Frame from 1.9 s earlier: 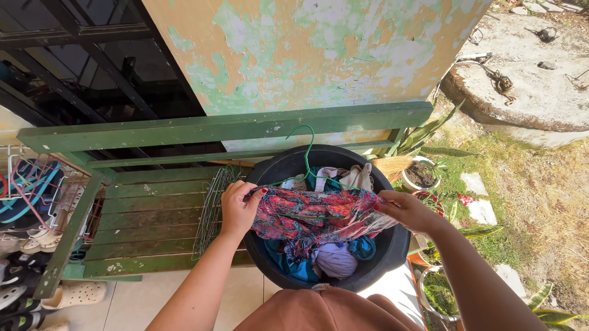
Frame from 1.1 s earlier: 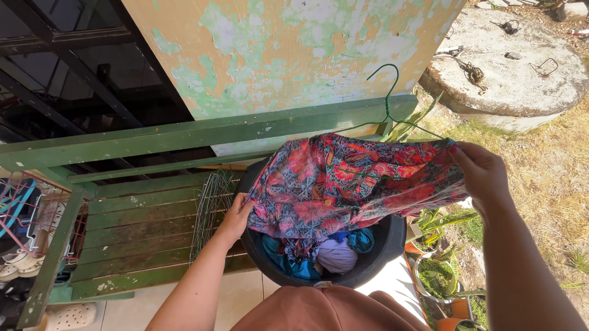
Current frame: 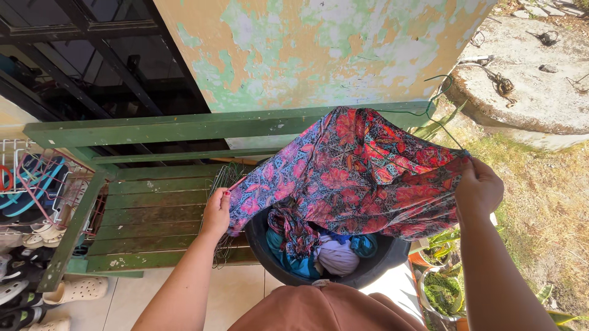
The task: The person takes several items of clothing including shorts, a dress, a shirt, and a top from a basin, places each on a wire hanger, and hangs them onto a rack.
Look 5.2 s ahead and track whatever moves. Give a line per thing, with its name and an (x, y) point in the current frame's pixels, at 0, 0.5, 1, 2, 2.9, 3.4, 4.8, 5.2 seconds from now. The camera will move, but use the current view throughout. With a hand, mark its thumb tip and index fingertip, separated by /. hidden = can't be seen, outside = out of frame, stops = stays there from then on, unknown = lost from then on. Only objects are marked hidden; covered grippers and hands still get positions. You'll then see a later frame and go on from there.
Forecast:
red and blue floral dress: (354, 179) (354, 181) (354, 191) (303, 189) (286, 196) (293, 200) (326, 186) (331, 195)
green wire hanger: (427, 115) (416, 114) (367, 131) (242, 138) (221, 149) (228, 149) (381, 144) (380, 158)
left hand: (228, 193)/(229, 192) (234, 213)/(237, 216) (247, 195)/(229, 168) (249, 138)/(236, 149) (225, 149)/(215, 157) (233, 149)/(225, 159) (307, 193)/(273, 161) (306, 239)/(289, 211)
right hand: (465, 161)/(465, 160) (452, 159)/(454, 156) (423, 168)/(424, 162) (398, 209)/(404, 210) (451, 224)/(447, 222) (459, 216)/(468, 214) (430, 211)/(422, 204) (426, 224)/(418, 217)

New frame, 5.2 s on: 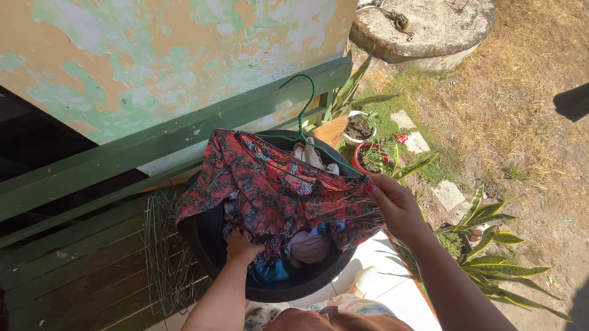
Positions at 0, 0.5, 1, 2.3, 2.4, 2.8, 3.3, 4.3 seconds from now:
red and blue floral dress: (271, 195) (278, 199) (355, 131) (543, 103) (560, 85) outside outside outside
green wire hanger: (302, 139) (306, 153) (491, 53) outside outside outside outside outside
left hand: (266, 249)/(238, 228) (266, 224)/(257, 212) (334, 141)/(334, 130) (538, 61)/(525, 56) (551, 41)/(537, 35) outside outside outside
right hand: (371, 189)/(361, 185) (368, 204)/(358, 201) (514, 164)/(504, 155) outside outside outside outside outside

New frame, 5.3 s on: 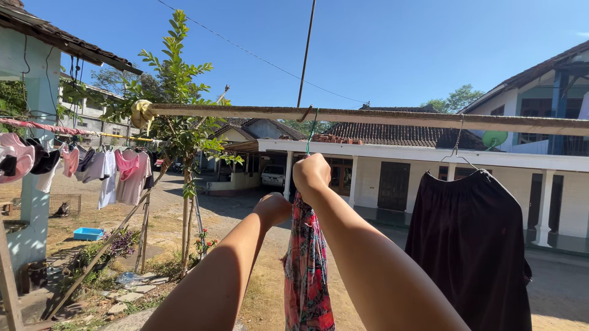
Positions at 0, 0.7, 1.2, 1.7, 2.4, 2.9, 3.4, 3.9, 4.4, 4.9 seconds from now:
red and blue floral dress: (306, 267) (300, 288) (315, 321) (315, 321) (315, 321) (303, 309) (277, 292) (312, 323) outside outside
green wire hanger: (308, 147) (315, 128) (315, 128) hidden hidden hidden hidden hidden hidden hidden
left hand: (296, 201)/(291, 207) (308, 182)/(296, 171) (428, 327)/(413, 297) outside outside outside outside outside outside outside
right hand: (303, 164)/(306, 169) (318, 187)/(311, 181) (430, 287)/(414, 273) outside outside outside outside outside outside outside

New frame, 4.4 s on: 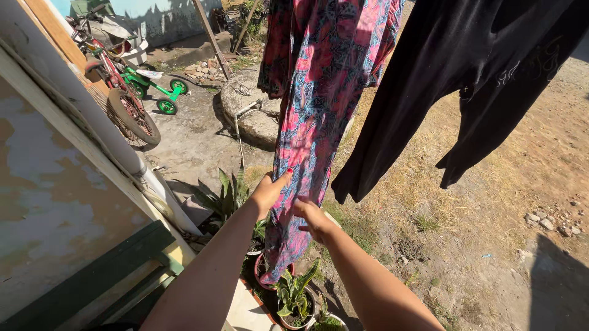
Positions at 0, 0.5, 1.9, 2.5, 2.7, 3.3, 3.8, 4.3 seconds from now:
red and blue floral dress: (322, 97) (311, 149) (140, 321) (112, 272) (154, 265) outside stops
left hand: (290, 174)/(290, 180) (272, 296)/(259, 264) (195, 295)/(207, 305) (146, 306)/(158, 295) (170, 305)/(182, 301) outside outside outside
right hand: (292, 208)/(297, 197) (292, 238)/(290, 241) outside outside outside outside outside outside

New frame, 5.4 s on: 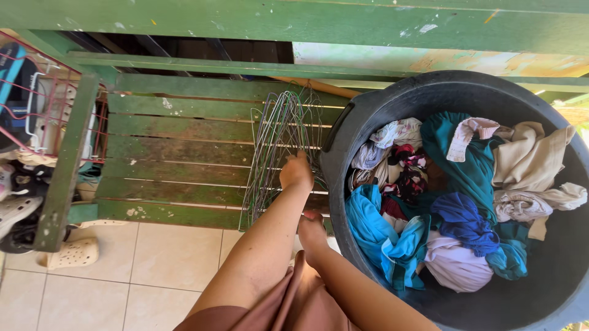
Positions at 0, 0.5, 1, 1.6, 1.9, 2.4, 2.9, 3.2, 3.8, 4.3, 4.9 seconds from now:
green wire hanger: (287, 138) (270, 145) (211, 163) (404, 193) (475, 210) (567, 221) (564, 218) outside outside outside outside
pale lavender shirt: (456, 263) (456, 263) (456, 263) (456, 263) (456, 263) (478, 273) (481, 275) (524, 258) outside outside outside
left hand: (302, 165)/(299, 160) (269, 154)/(270, 155) (222, 179)/(226, 176) (400, 184)/(399, 182) (455, 193)/(465, 200) (445, 268)/(453, 268) (455, 256)/(452, 249) (493, 209)/(503, 204) (520, 69)/(564, 63) outside (573, 207)/(561, 160)
right hand: (296, 216)/(303, 214) (287, 225)/(292, 222) (266, 249)/(286, 221) (452, 261)/(476, 236) (495, 274)/(497, 254) outside/(573, 272) outside/(579, 266) outside outside (573, 308)/(575, 284) outside

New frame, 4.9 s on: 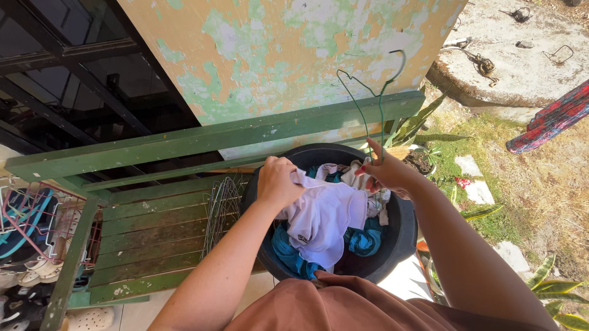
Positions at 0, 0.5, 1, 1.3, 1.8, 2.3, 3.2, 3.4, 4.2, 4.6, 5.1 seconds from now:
green wire hanger: (375, 106) (364, 133) (395, 81) (444, 54) (487, 98) outside outside outside outside outside (553, 315)
pale lavender shirt: (322, 216) (302, 211) (329, 179) (317, 158) (316, 254) outside outside outside outside outside outside
left hand: (304, 183)/(296, 168) (259, 160)/(260, 157) (293, 133)/(297, 128) (284, 115)/(289, 118) (316, 161)/(310, 129) outside/(414, 308) outside/(398, 304) outside outside (532, 330)/(466, 301) (583, 328)/(519, 300)
right hand: (361, 167)/(361, 150) (383, 176)/(370, 181) (369, 152)/(381, 141) (386, 120)/(399, 108) (373, 185)/(377, 157) outside outside outside outside outside outside

